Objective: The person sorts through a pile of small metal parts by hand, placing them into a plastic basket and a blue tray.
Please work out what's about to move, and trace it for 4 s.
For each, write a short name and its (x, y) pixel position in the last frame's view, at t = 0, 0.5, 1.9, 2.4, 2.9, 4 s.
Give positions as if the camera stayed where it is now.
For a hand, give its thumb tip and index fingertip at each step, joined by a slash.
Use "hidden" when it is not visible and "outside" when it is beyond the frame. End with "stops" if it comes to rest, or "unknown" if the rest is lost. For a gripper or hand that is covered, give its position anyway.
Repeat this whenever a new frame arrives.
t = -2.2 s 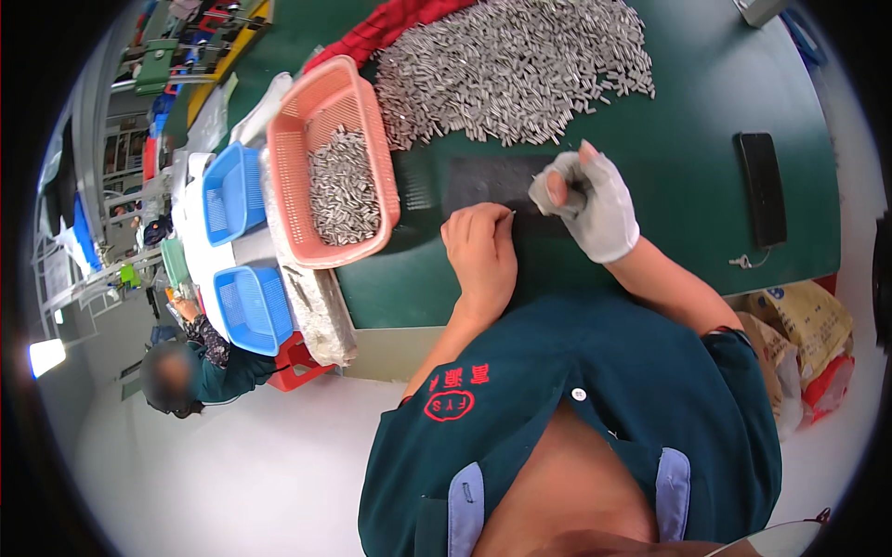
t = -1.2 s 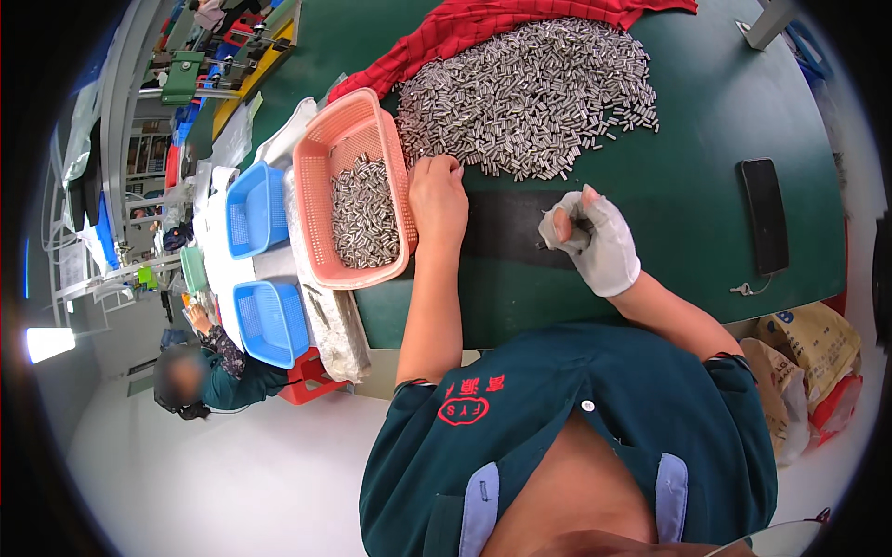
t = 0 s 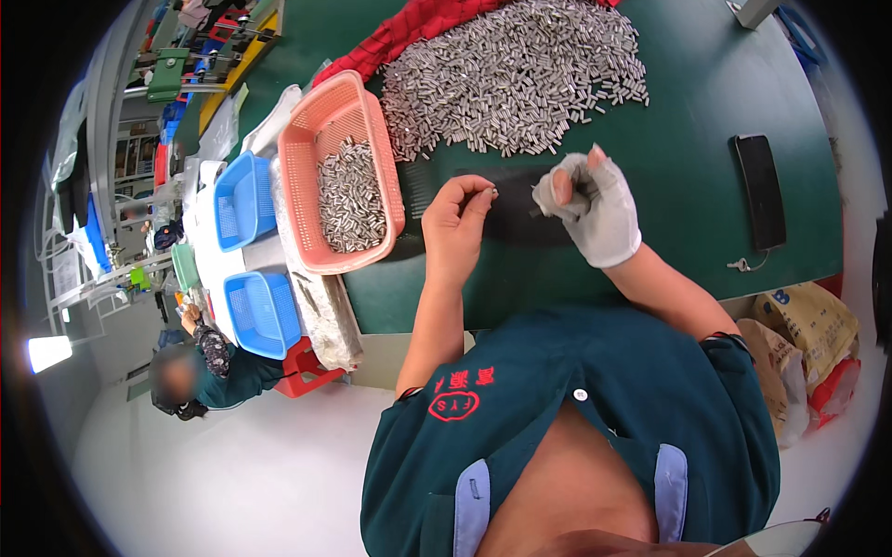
small silver metal cylinder: (493, 192) (521, 217) hidden hidden hidden hidden
left hand: (486, 193)/(487, 189) (513, 218)/(512, 212) unknown
right hand: (596, 145)/(568, 196) (608, 127)/(584, 177) (595, 131)/(574, 184) (581, 140)/(564, 184) (587, 138)/(565, 185) (592, 133)/(577, 178)

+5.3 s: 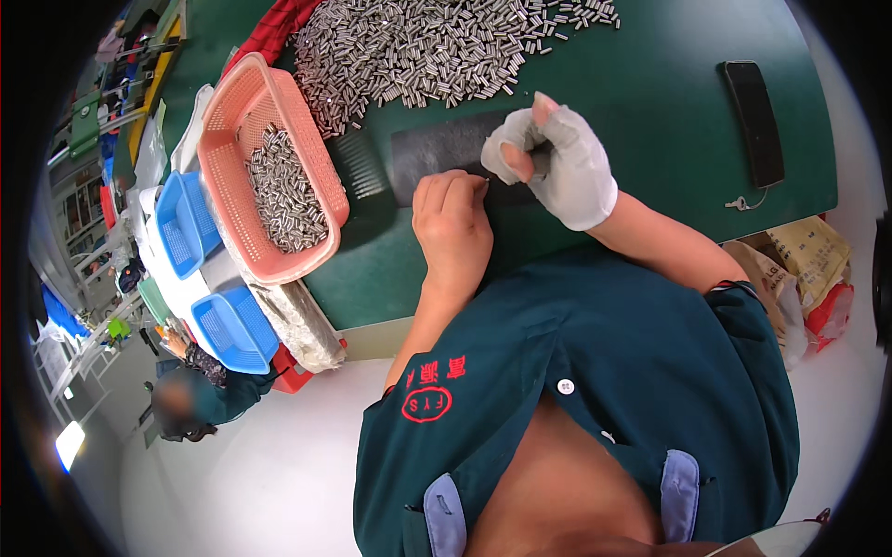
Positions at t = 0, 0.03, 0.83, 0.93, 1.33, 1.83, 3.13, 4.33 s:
left hand: (476, 188)/(477, 185) (476, 188)/(477, 185) (442, 207)/(435, 199) (446, 209)/(439, 200) (434, 203)/(423, 201) (391, 144)/(385, 133) (394, 118)/(385, 112) (432, 148)/(428, 137)
right hand: (538, 93)/(518, 158) (537, 95)/(517, 160) (467, 207)/(462, 205) (465, 207)/(459, 203) (469, 198)/(463, 199) (497, 181)/(494, 191) unknown

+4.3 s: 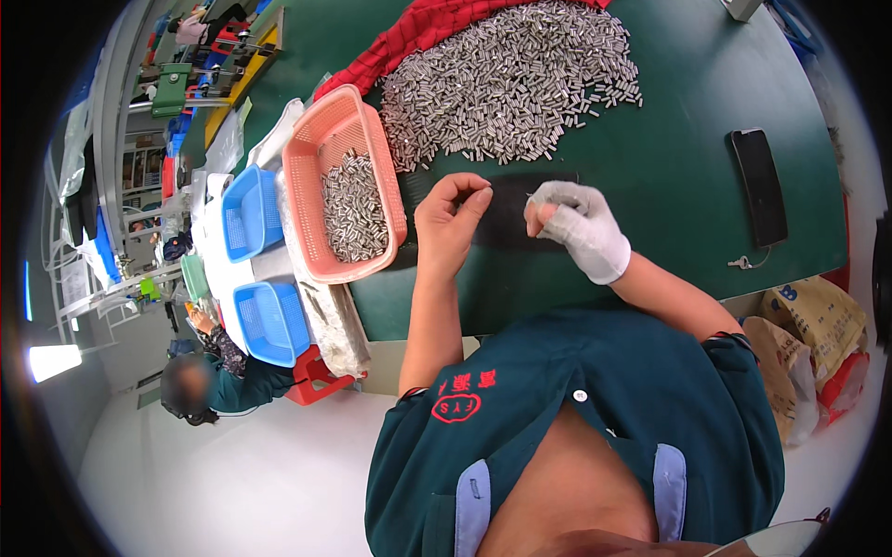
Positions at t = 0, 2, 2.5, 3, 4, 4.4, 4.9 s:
small silver metal cylinder: (491, 185) hidden (525, 230) (521, 225) (496, 239) (497, 237) (470, 231)
right hand: (537, 209)/(536, 225) (592, 131)/(566, 187) (565, 152)/(545, 205) (551, 156)/(534, 211) (502, 241)/(497, 238) (503, 238)/(499, 238) (508, 234)/(505, 238)

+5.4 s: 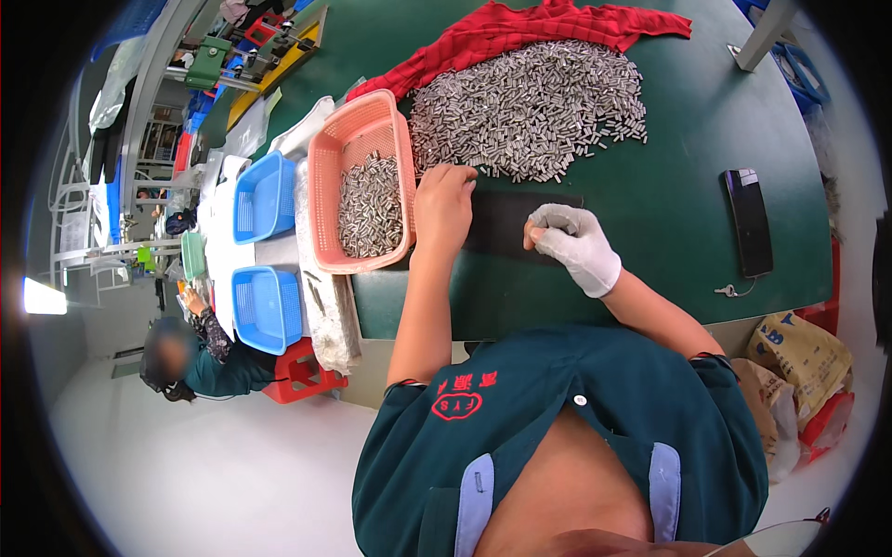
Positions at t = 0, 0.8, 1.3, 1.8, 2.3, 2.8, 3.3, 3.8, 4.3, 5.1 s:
small silver metal cylinder: hidden (489, 192) (509, 212) (527, 238) (528, 242) (522, 241) (517, 240) (511, 239) (505, 246) (518, 228)
left hand: (470, 185)/(472, 175) (483, 190)/(486, 186) (502, 215)/(502, 213) (519, 242)/(519, 236) (520, 247)/(521, 243) unknown
right hand: (530, 233)/(526, 237) (543, 218)/(538, 226) (572, 192)/(556, 217) (620, 156)/(576, 206) (611, 154)/(573, 208) (597, 157)/(570, 207) (568, 175)/(553, 222) (561, 196)/(550, 225) (512, 247)/(509, 250) (525, 223)/(515, 225)

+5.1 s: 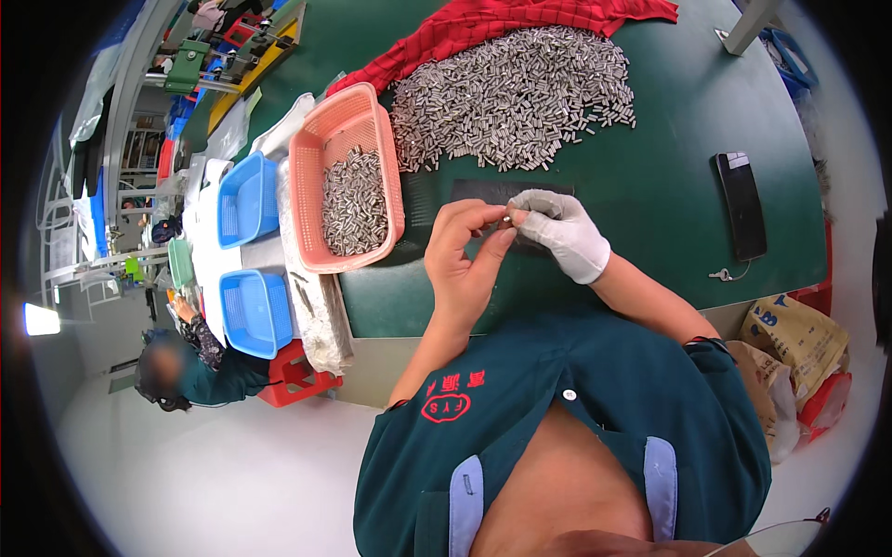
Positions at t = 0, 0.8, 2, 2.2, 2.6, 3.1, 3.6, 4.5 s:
slim metal hand tool: hidden hidden hidden hidden (532, 228) (537, 224) (543, 210) (533, 211)
small silver metal cylinder: (506, 219) (463, 216) hidden hidden hidden hidden hidden hidden
small silver metal cylinder: hidden hidden (456, 168) (471, 183) (489, 202) (502, 216) (513, 229) (514, 231)
left hand: (506, 230)/(498, 214) (458, 220)/(450, 217) (449, 171)/(445, 169) (465, 185)/(465, 182) (482, 204)/(480, 202) (492, 219)/(493, 214) (507, 235)/(506, 223) (506, 233)/(507, 229)
right hand: (512, 213)/(503, 216) (524, 202)/(518, 215) (532, 196)/(524, 215) (537, 195)/(529, 213) (586, 166)/(543, 207) (590, 155)/(548, 198) (609, 145)/(562, 188) (593, 142)/(565, 194)

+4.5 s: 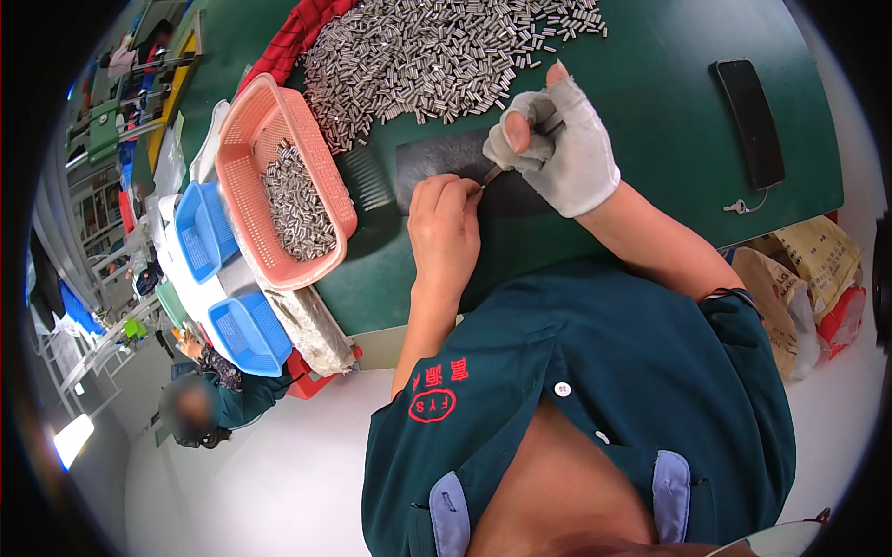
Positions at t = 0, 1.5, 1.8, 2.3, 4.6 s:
small silver metal cylinder: (481, 188) (442, 216) (447, 216) (452, 213) hidden
left hand: (473, 192)/(473, 188) (435, 218)/(430, 212) (442, 221)/(437, 212) (445, 216)/(438, 211) (481, 206)/(478, 202)
right hand: (557, 67)/(531, 143) (463, 215)/(463, 214) (459, 220)/(459, 218) (465, 211)/(463, 211) (544, 68)/(525, 143)

